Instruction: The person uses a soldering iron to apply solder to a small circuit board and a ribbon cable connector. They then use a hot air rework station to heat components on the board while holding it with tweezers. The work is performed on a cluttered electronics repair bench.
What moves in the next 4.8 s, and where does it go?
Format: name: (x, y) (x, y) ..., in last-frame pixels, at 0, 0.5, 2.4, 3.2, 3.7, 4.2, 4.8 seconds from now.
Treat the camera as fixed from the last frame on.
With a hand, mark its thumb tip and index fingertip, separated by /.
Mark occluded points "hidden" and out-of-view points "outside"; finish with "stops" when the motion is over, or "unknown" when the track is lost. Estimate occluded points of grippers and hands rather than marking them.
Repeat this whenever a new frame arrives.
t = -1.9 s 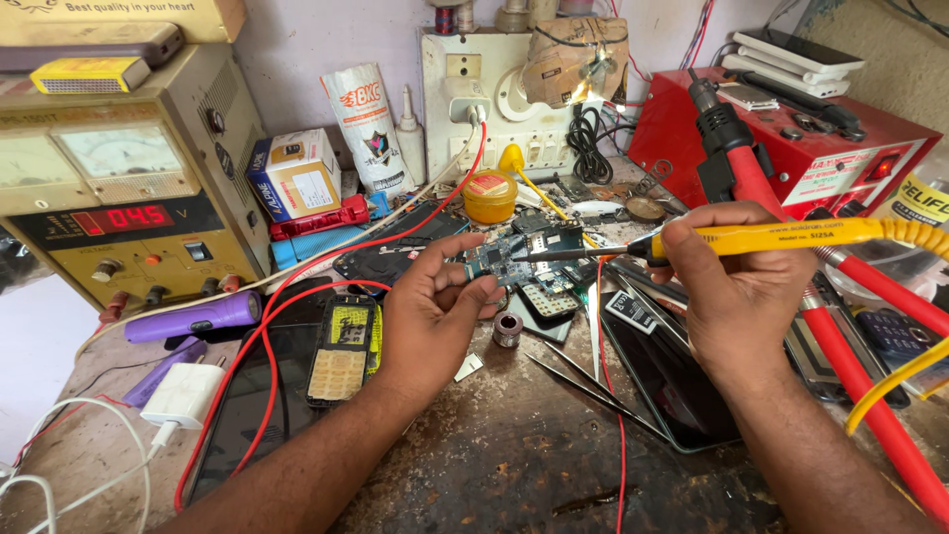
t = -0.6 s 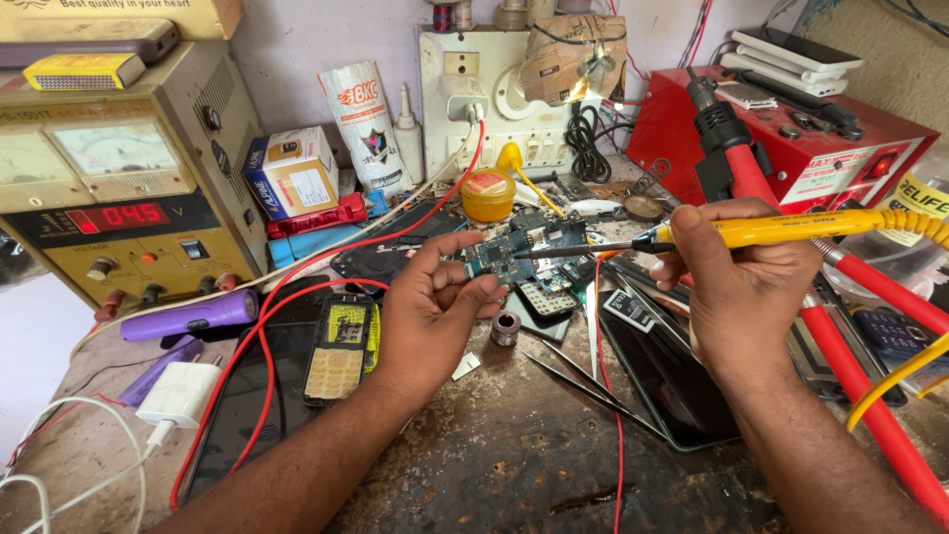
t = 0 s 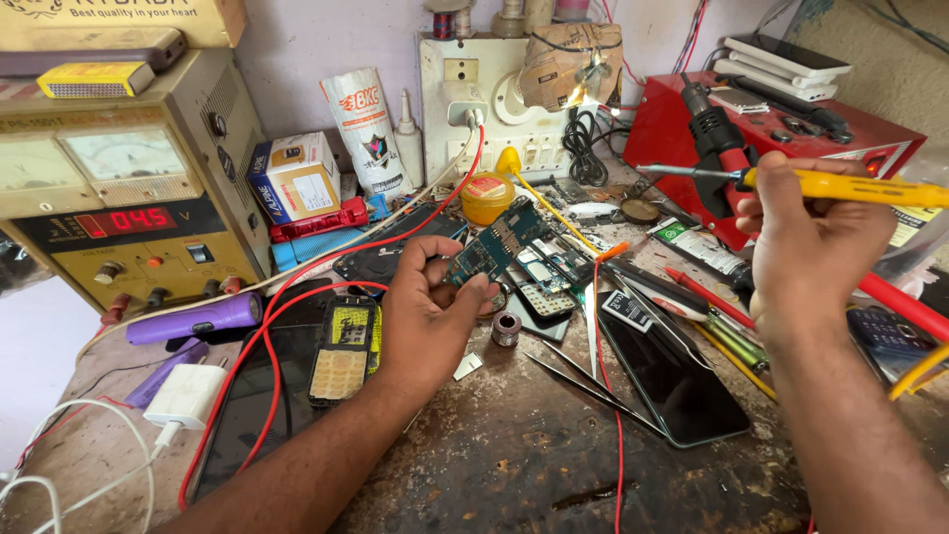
small blue-green circuit board: (497, 245) (499, 241) (486, 236) (479, 237) (495, 233) (492, 238) (481, 242)
yellow soldering iron: (793, 182) (697, 168) (691, 180) stops
left hand: (480, 281)/(459, 251) (482, 284)/(466, 251) (477, 285)/(464, 258) (473, 283)/(460, 260) (485, 286)/(469, 258) (487, 289)/(475, 259) (486, 295)/(482, 259)
right hand: (770, 160)/(773, 171) (672, 173)/(697, 164) unknown

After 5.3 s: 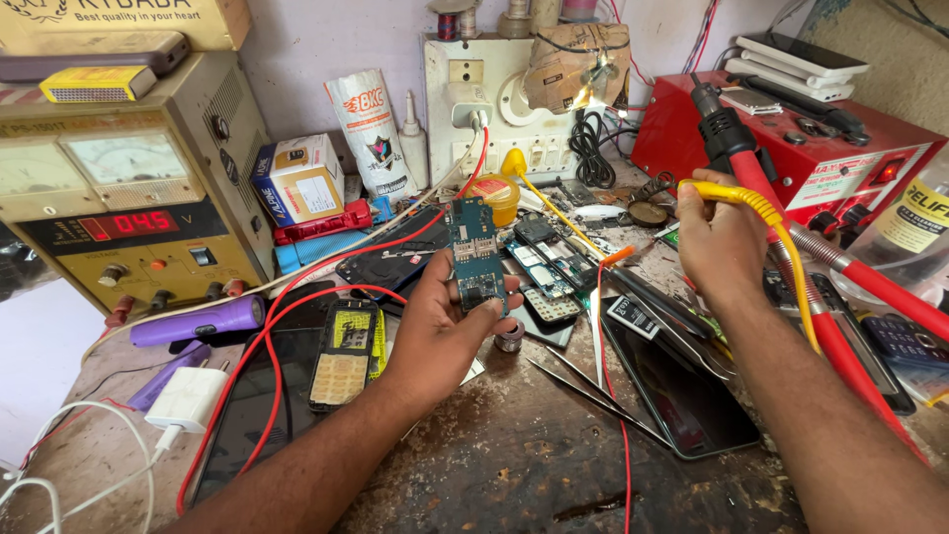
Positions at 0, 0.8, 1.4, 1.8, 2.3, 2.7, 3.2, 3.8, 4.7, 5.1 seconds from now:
small blue-green circuit board: (477, 254) (439, 238) (441, 233) (484, 235) (503, 251) stops
yellow soldering iron: (697, 188) (614, 225) (598, 245) (730, 221) (715, 228) (707, 228) stops
left hand: (492, 303)/(483, 251) (458, 266)/(449, 238) (465, 280)/(447, 243) (483, 289)/(477, 262) (488, 297)/(489, 264) stops
right hand: (684, 187)/(696, 180) (592, 220)/(590, 225) (568, 249)/(572, 250) (733, 198)/(715, 218) (694, 222)/(689, 225) (680, 220)/(675, 232) (693, 211)/(681, 229) (695, 209)/(684, 227) stops

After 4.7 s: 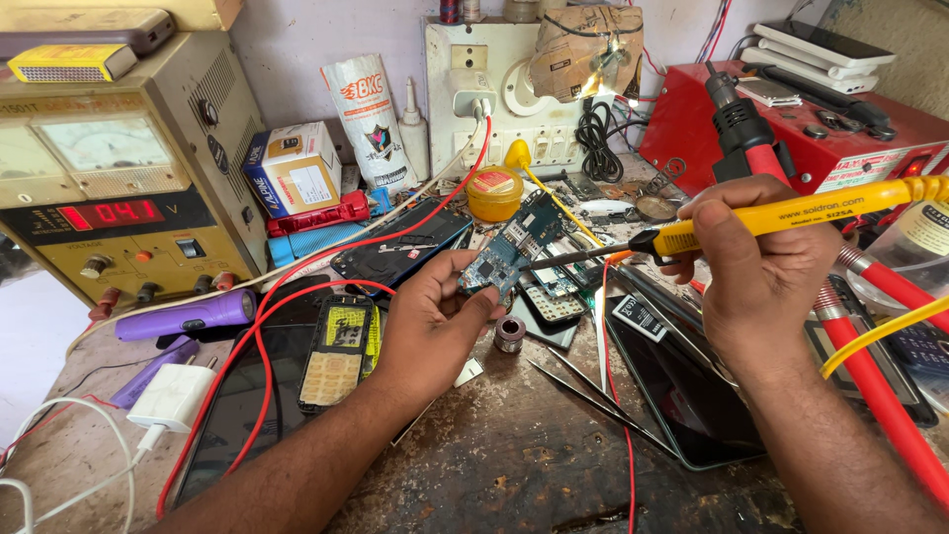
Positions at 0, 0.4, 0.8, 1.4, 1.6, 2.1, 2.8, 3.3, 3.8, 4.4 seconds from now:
small blue-green circuit board: (512, 245) (511, 244) (510, 243) (501, 239) (500, 238) (500, 239) (502, 239) (497, 240) stops
left hand: (493, 296)/(489, 261) (492, 295)/(489, 263) (492, 296)/(490, 264) (489, 297)/(483, 265) (490, 297)/(480, 254) (502, 308)/(480, 244) (502, 308)/(483, 248) (507, 312)/(491, 254) stops
right hand: (711, 206)/(697, 227) (713, 206)/(698, 228) (714, 207)/(698, 227) (714, 205)/(698, 228) (712, 207)/(696, 228) (709, 206)/(696, 224) (715, 207)/(698, 229) (712, 208)/(697, 229) (717, 205)/(699, 229) (741, 180)/(714, 203)

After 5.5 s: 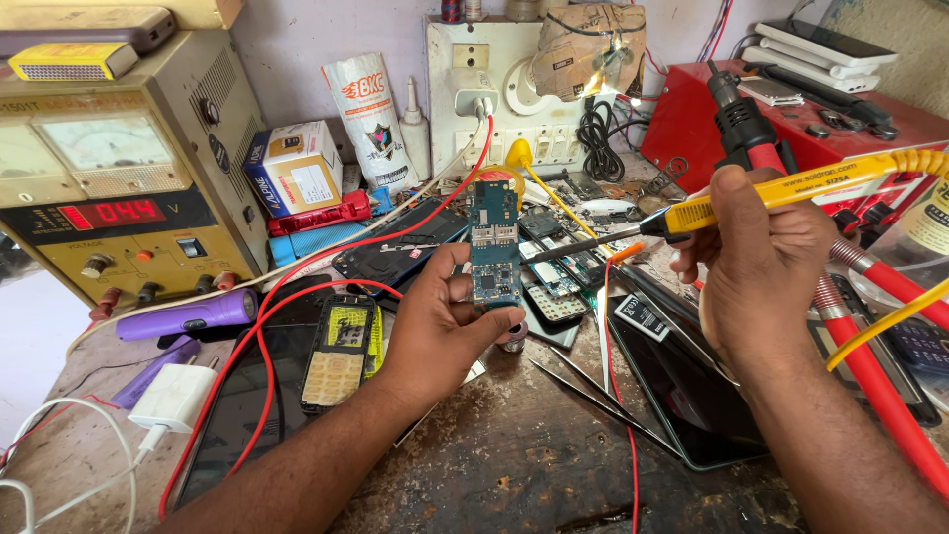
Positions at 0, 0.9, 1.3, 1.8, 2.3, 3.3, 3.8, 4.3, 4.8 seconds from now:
small blue-green circuit board: (495, 242) (497, 242) (499, 243) (499, 244) (498, 243) (493, 240) (493, 242) (495, 234) (516, 238)
yellow soldering iron: (713, 208) (712, 209) (712, 208) (713, 208) (713, 208) (711, 211) (816, 159) (728, 158) (713, 175)
left hand: (513, 315)/(492, 258) (515, 317)/(494, 260) (513, 316)/(490, 257) (512, 316)/(497, 258) (512, 316)/(493, 259) (500, 304)/(491, 261) (501, 297)/(493, 267) (502, 289)/(495, 258) (513, 298)/(513, 260)
right hand: (732, 175)/(706, 210) (731, 176)/(702, 209) (729, 177)/(700, 208) (731, 176)/(703, 206) (733, 176)/(706, 204) (728, 181)/(705, 212) (806, 138)/(794, 157) (700, 159)/(721, 153) (628, 230)/(649, 198)

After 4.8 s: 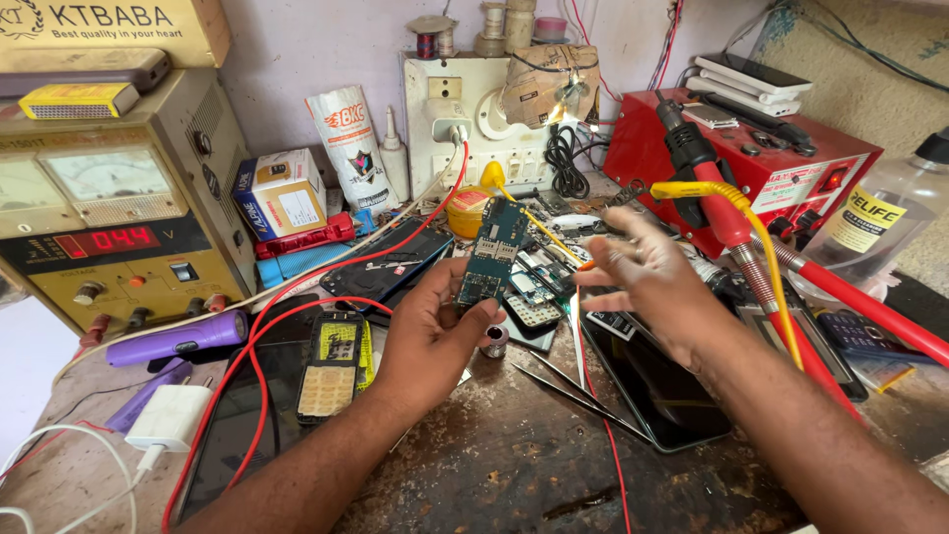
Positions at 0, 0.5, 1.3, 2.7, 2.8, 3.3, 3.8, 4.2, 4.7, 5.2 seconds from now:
small blue-green circuit board: (494, 252) (520, 288) (506, 328) (521, 296) (525, 292) (477, 245) (497, 244) stops
left hand: (493, 309)/(492, 273) (497, 297)/(498, 260) (481, 282)/(490, 287) (518, 341)/(515, 309) (515, 339)/(520, 301) (472, 315)/(475, 255) (486, 327)/(488, 251) (487, 335)/(491, 263) (482, 327)/(487, 264) (480, 330)/(485, 271)
right hand: (596, 241)/(613, 211) (553, 256)/(541, 223) (534, 295)/(520, 263) (552, 263)/(540, 238) (553, 259)/(544, 227) (526, 331)/(528, 288) (557, 351)/(544, 315) (560, 355)/(547, 326) (551, 349)/(548, 315) (545, 360)/(538, 321)

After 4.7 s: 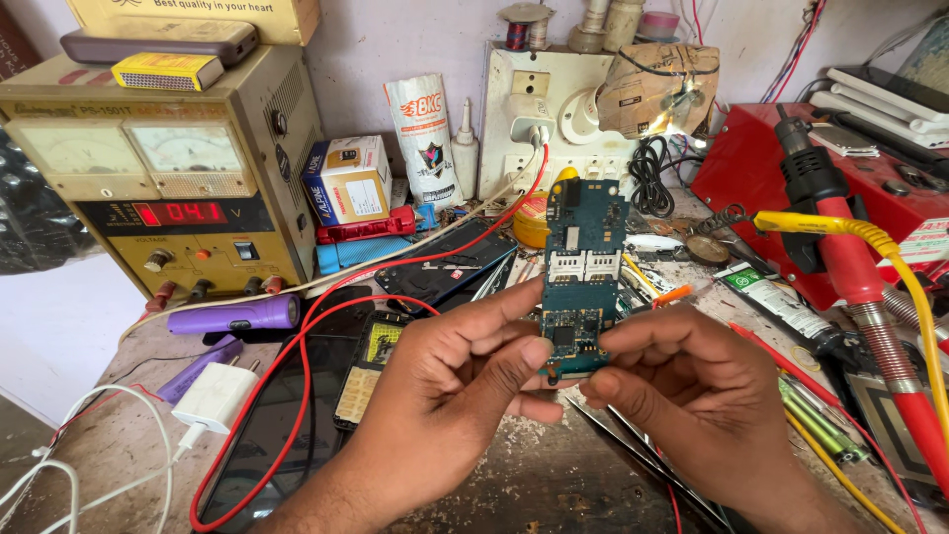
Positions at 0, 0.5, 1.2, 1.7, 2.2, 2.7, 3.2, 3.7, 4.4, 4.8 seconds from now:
small blue-green circuit board: (583, 279) (583, 284) (531, 324) (563, 484) (572, 459) stops
metal tweezers: (629, 446) (629, 446) (629, 446) (629, 446) (657, 394) (503, 304) (569, 370) (568, 382) (477, 288) (505, 309)
red and black hot air gun: (829, 199) (829, 199) (829, 199) (829, 199) (829, 199) (829, 199) (807, 202) (871, 181) (837, 389) (832, 429)
left hand: (538, 354)/(552, 284) (535, 356)/(549, 290) (535, 353)/(519, 286) (548, 500)/(569, 421) (580, 438)/(603, 366) (542, 354)/(542, 337) (590, 502)/(514, 416) (569, 432)/(539, 395) (494, 284)/(529, 265) (511, 305)/(562, 295)
right hand: (610, 386)/(612, 348) (601, 398)/(600, 354) (581, 402)/(568, 370) (672, 346)/(670, 342) (676, 428)/(692, 410) outside (891, 250)/(803, 231) outside/(921, 195) outside outside/(920, 364)

